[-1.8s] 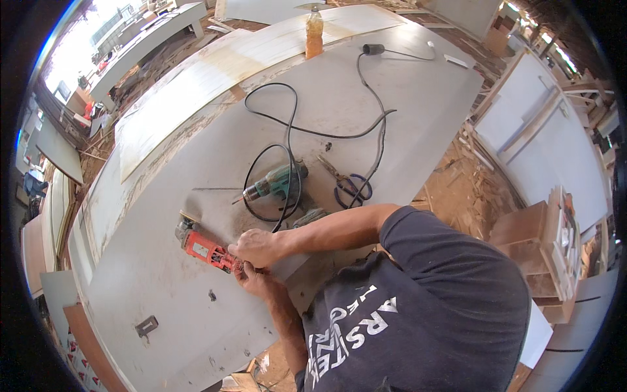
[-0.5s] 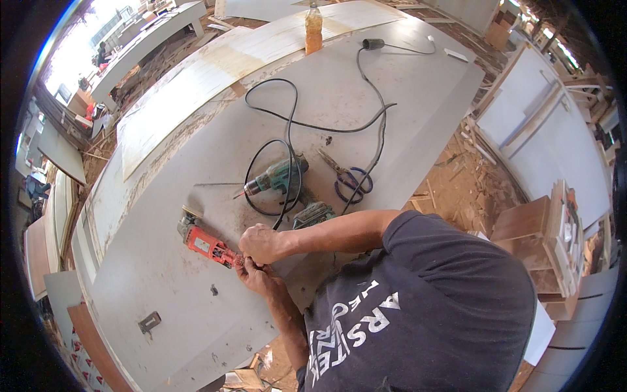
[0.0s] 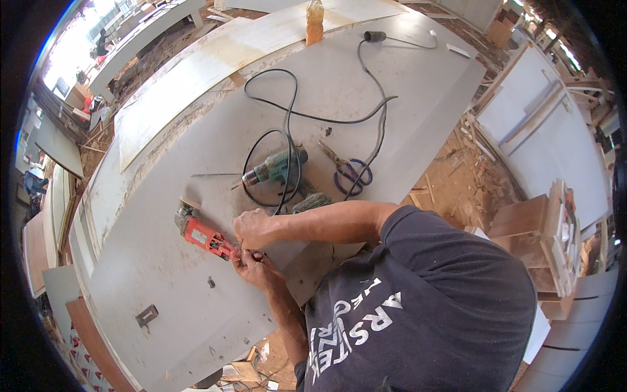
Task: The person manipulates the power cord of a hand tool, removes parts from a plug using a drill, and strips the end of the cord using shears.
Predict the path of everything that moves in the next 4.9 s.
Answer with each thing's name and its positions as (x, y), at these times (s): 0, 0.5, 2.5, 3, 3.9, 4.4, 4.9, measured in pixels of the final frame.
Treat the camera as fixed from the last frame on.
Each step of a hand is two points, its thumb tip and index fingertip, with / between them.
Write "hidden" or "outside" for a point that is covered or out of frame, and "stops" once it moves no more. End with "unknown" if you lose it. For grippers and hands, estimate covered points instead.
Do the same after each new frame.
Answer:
thick black power cord: (287, 113) (288, 115) (371, 92) (404, 114) (363, 203) (363, 195) (424, 161)
teal cordless drill: (281, 167) (281, 167) (281, 167) (281, 167) (276, 176) (308, 131) (326, 123)
left hand: (247, 248)/(238, 248) (247, 251)/(238, 252) (278, 184)/(269, 183) (214, 207)/(212, 208) (212, 243)/(212, 240) (221, 277)/(218, 275) (241, 262)/(234, 263)

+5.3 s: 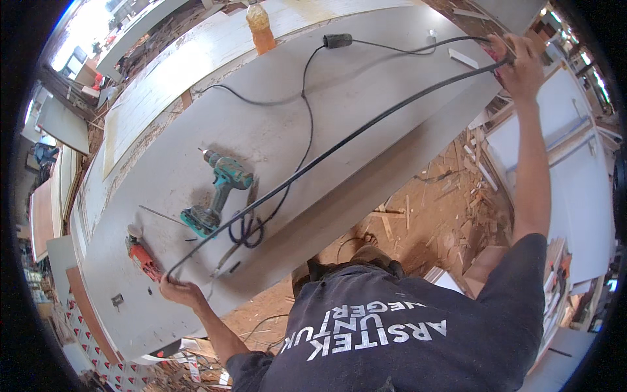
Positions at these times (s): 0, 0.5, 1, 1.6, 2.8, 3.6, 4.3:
thick black power cord: (377, 120) (460, 127) (477, 43) (454, 38) (472, 62) stops
worn black cord with white plug: (306, 100) (306, 100) (306, 100) (306, 100) (383, 73) (399, 88) (413, 54)
dark cylindrical grinder cover: (337, 41) (337, 41) (337, 41) (337, 41) (343, 142) (352, 145) (418, 70)
left hand: (169, 277)/(164, 274) (189, 258)/(176, 253) (370, 92)/(368, 104) (393, 91)/(390, 96) (333, 110)/(342, 103) (356, 156)/(361, 134) (440, 80)/(417, 72)
right hand: (498, 42)/(508, 40) (515, 29)/(511, 13) (424, 68)/(425, 64) (456, 96)/(447, 96) (443, 35)/(441, 33) (413, 74)/(408, 74) (441, 68)/(427, 64)

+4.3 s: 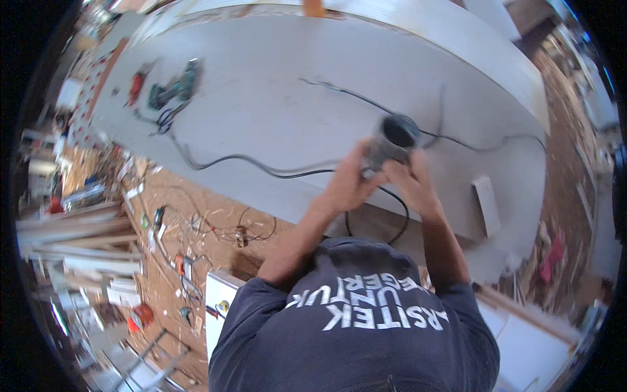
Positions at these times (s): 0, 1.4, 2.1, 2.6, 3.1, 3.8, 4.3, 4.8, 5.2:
thick black power cord: (309, 173) (355, 242) (284, 224) (259, 247) (369, 291) (392, 282) (332, 293) (282, 262) (282, 259)
dark cylindrical grinder cover: (392, 142) (365, 248) (576, 217) (364, 218) (309, 183) (378, 214) (348, 167) (374, 203) (363, 214)
left hand: (378, 172)/(364, 135) (296, 214)/(283, 230) (225, 224)/(222, 234) (307, 252)/(332, 216) (296, 211)/(324, 191) (377, 260)/(372, 212) (327, 176)/(366, 168) (371, 225)/(373, 191) (361, 248)/(354, 198)
right hand: (395, 161)/(393, 142) (387, 295)/(367, 227) (576, 261)/(575, 205) (351, 256)/(356, 225) (415, 270)/(440, 229) (425, 246)/(410, 218) (405, 258)/(407, 238) (380, 268)/(415, 236) (378, 264)/(415, 229)

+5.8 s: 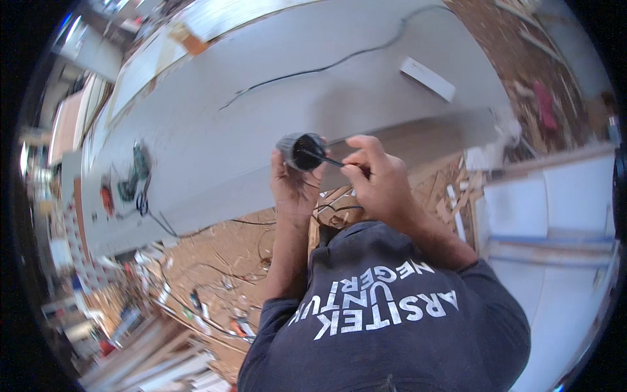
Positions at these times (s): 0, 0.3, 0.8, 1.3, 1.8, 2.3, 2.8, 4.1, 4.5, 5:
thick black power cord: (333, 207) (252, 216) (305, 206) (272, 98) (283, 34) (273, 86) (262, 112) (398, 170) (382, 162) (393, 149)
worn black cord with white plug: (348, 58) (348, 58) (348, 58) (348, 58) (348, 58) (348, 58) (348, 58) (348, 58) (348, 58) (403, 27)
dark cylindrical grinder cover: (301, 152) (292, 150) (315, 155) (344, 137) (282, 210) (185, 194) (145, 186) (147, 194) stops
left hand: (274, 150)/(300, 135) (277, 141)/(304, 129) (301, 132)/(315, 124) (148, 82)/(166, 74) (326, 136)/(230, 63) (226, 149)/(223, 154) (177, 129)/(178, 141) (379, 32)/(369, 30) (389, 46)/(382, 42) (367, 44)/(367, 39)
right hand: (350, 166)/(353, 144) (343, 157)/(343, 133) (362, 160)/(365, 122) (369, 147)/(356, 123) outside unknown

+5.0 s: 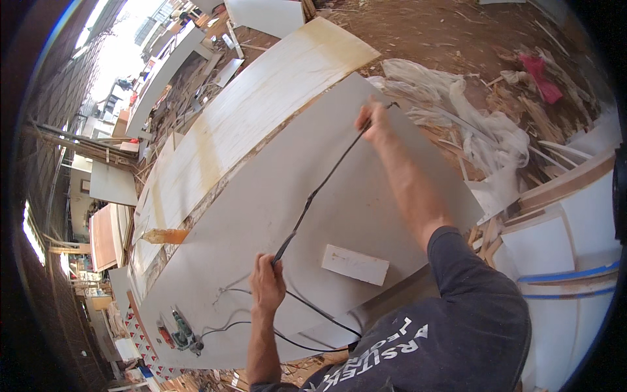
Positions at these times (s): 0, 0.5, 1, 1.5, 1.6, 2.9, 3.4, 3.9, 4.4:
thick black power cord: (343, 328) (321, 359) (268, 342) (262, 349) (270, 357) (306, 331) (298, 338) stops
worn black cord with white plug: (312, 197) (272, 198) (228, 232) (219, 278) (219, 278) (219, 278) (219, 278) (214, 235) (216, 247)
teal cordless drill: (182, 328) (182, 328) (182, 328) (182, 328) (182, 328) (167, 323) (231, 318) (435, 302) (357, 303)
left hand: (277, 264)/(274, 261) (180, 311)/(180, 314) (219, 352)/(215, 344) (234, 349)/(229, 343) (235, 349)/(232, 342) (173, 332)/(166, 328) (249, 335)/(238, 322) (353, 243)/(346, 223) (229, 261)/(249, 248)
right hand: (372, 96)/(365, 109) (433, 78)/(425, 78) (333, 200)/(315, 214) (249, 326)/(247, 319) (227, 344)/(223, 338) (253, 265)/(259, 259) (242, 352)/(237, 323) (425, 307)/(427, 293) (350, 322)/(356, 297)

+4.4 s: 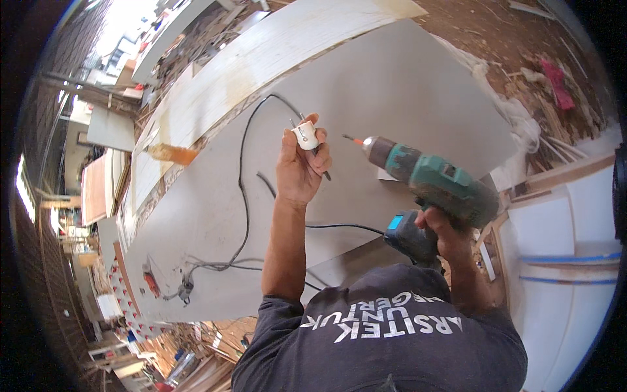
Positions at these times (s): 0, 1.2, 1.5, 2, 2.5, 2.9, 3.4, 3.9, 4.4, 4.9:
worn black cord with white plug: (243, 147) (244, 150) (252, 154) (252, 151) (251, 152) stops
teal cordless drill: (436, 188) (423, 206) (429, 216) (425, 223) (425, 228) (426, 225) (427, 219) (424, 147) (407, 125) (419, 118)
left hand: (286, 129)/(314, 118) (300, 128)/(323, 119) (286, 123)/(325, 127) (284, 130)/(331, 135) (294, 135)/(346, 141) (293, 135)/(343, 142) (290, 133)/(338, 137) (314, 139)/(329, 140) (345, 137)/(344, 138) (331, 135)/(339, 145)
right hand: (426, 214)/(428, 187) (416, 226)/(416, 215) (417, 234)/(418, 222) (407, 243)/(425, 198) (401, 248)/(430, 197) (403, 246)/(430, 199) (409, 240)/(436, 194) (422, 159)/(419, 145) (409, 130)/(405, 128) (420, 116)/(416, 124)

